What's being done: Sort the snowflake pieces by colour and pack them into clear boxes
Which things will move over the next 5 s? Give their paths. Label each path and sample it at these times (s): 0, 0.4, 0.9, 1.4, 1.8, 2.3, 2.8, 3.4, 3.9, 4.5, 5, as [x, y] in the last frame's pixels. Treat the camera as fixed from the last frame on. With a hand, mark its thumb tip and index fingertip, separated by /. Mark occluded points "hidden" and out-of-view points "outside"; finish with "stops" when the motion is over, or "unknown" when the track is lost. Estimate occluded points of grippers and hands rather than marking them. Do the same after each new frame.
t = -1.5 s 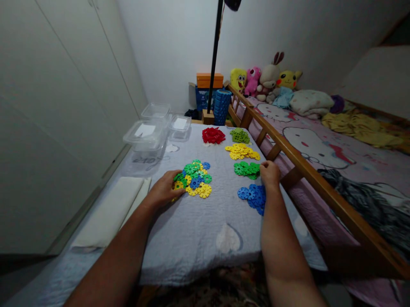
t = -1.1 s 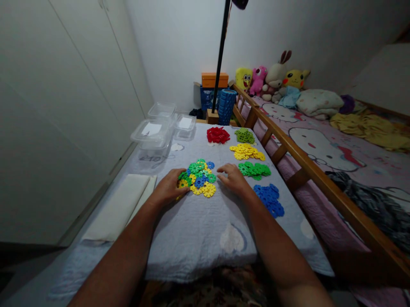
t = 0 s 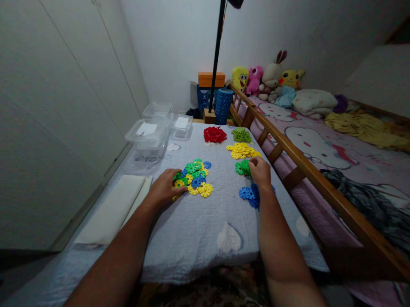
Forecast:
blue snowflake piece: [208, 165] [208, 165] [208, 165] [208, 165] [212, 171] [234, 169] [258, 189] hidden hidden hidden hidden
blue snowflake piece: [197, 182] [197, 182] [197, 182] [197, 182] [197, 182] [197, 182] [197, 182] [197, 182] [197, 182] [206, 183] [262, 182]
left hand: [186, 187]/[183, 173] [186, 187]/[184, 173] [186, 189]/[184, 173] [184, 194]/[184, 174] [185, 191]/[184, 173] [186, 188]/[184, 173] [186, 187]/[183, 172] [186, 186]/[184, 172] [189, 187]/[187, 173] [190, 190]/[187, 172] [185, 196]/[182, 175]
right hand: [250, 163]/[248, 161] [253, 166]/[250, 165] [240, 163]/[237, 162] [213, 173]/[204, 167] [211, 176]/[210, 170] [236, 167]/[232, 169] [261, 187]/[260, 187] [254, 181]/[251, 180] [199, 185]/[197, 176] [210, 181]/[209, 180] [264, 180]/[262, 179]

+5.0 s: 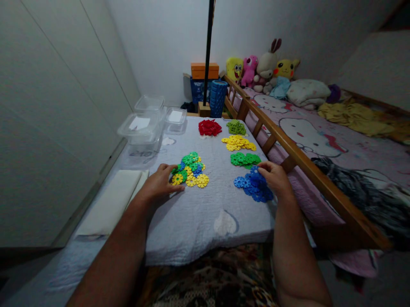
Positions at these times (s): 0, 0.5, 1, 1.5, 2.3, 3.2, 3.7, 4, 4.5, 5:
blue snowflake piece: [255, 171] [263, 177] hidden hidden hidden hidden hidden hidden hidden hidden
yellow snowflake piece: [202, 180] [202, 180] [202, 180] [202, 180] [222, 159] hidden hidden hidden hidden hidden
left hand: [183, 188]/[179, 168] [176, 188]/[179, 170] [175, 186]/[178, 170] [177, 182]/[181, 167] [181, 177]/[182, 167] stops
right hand: [258, 169]/[256, 169] [266, 177]/[264, 178] [259, 170]/[257, 171] [203, 180]/[201, 175] [224, 157]/[225, 158] unknown

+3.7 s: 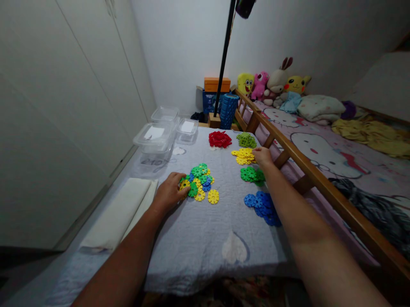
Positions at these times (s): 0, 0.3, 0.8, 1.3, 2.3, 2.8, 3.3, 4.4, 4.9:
blue snowflake piece: [207, 182] [207, 182] [207, 182] [209, 181] [269, 200] hidden hidden hidden hidden
yellow snowflake piece: [213, 196] [213, 196] [213, 196] [213, 196] [213, 196] [213, 196] [214, 196] [261, 156] [256, 157]
right hand: [251, 153]/[249, 152] [225, 164]/[223, 165] [208, 184]/[207, 180] [214, 181]/[213, 179] [272, 201]/[271, 200] [241, 194]/[238, 193] [213, 199]/[214, 193] [257, 156]/[260, 154] [255, 155]/[257, 154]

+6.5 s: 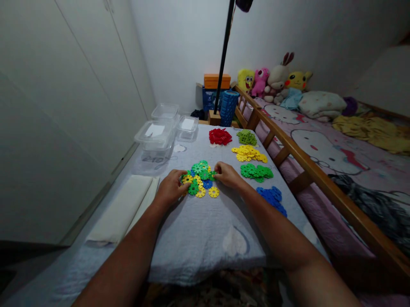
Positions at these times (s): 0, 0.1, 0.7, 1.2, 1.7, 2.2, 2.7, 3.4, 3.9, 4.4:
green snowflake piece: [212, 175] [217, 174] [255, 168] hidden hidden hidden hidden hidden hidden hidden
green snowflake piece: [204, 175] [204, 175] [204, 175] [204, 175] [204, 175] [208, 176] [262, 166] [258, 171] hidden hidden
right hand: [216, 177]/[216, 173] [221, 174]/[221, 172] [256, 168]/[255, 168] [253, 166]/[250, 165] [206, 179]/[206, 174] [211, 173]/[210, 175] [266, 164]/[264, 166] [257, 169]/[255, 171] [257, 167]/[252, 168] [224, 175]/[220, 174]

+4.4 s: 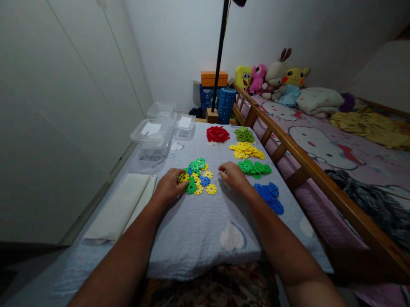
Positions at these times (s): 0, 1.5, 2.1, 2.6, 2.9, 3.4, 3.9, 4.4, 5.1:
yellow snowflake piece: [208, 175] [256, 149] [248, 149] hidden hidden hidden hidden hidden hidden
blue snowflake piece: [205, 181] [205, 181] [205, 181] [205, 181] [205, 181] [205, 181] [248, 180] hidden hidden
left hand: [186, 182]/[186, 175] [188, 183]/[189, 175] [188, 183]/[188, 175] [188, 183]/[189, 175] [188, 183]/[188, 175] [188, 183]/[188, 174] [189, 182]/[189, 175] [188, 179]/[187, 173] [193, 188]/[189, 172]
right hand: [222, 173]/[218, 171] [255, 147]/[255, 146] [249, 147]/[248, 146] [231, 154]/[230, 155] [208, 184]/[206, 179] [208, 182]/[207, 180] [249, 178]/[248, 177] [251, 195]/[249, 196] [212, 192]/[210, 188]

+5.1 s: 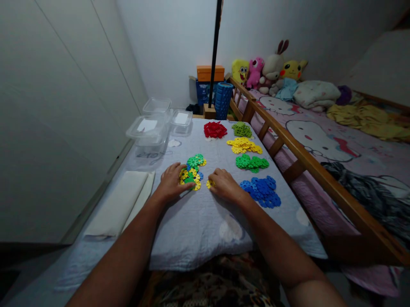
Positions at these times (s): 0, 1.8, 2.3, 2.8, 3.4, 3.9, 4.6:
green snowflake piece: hidden [199, 160] [199, 160] [201, 161] [236, 156] [236, 163] hidden

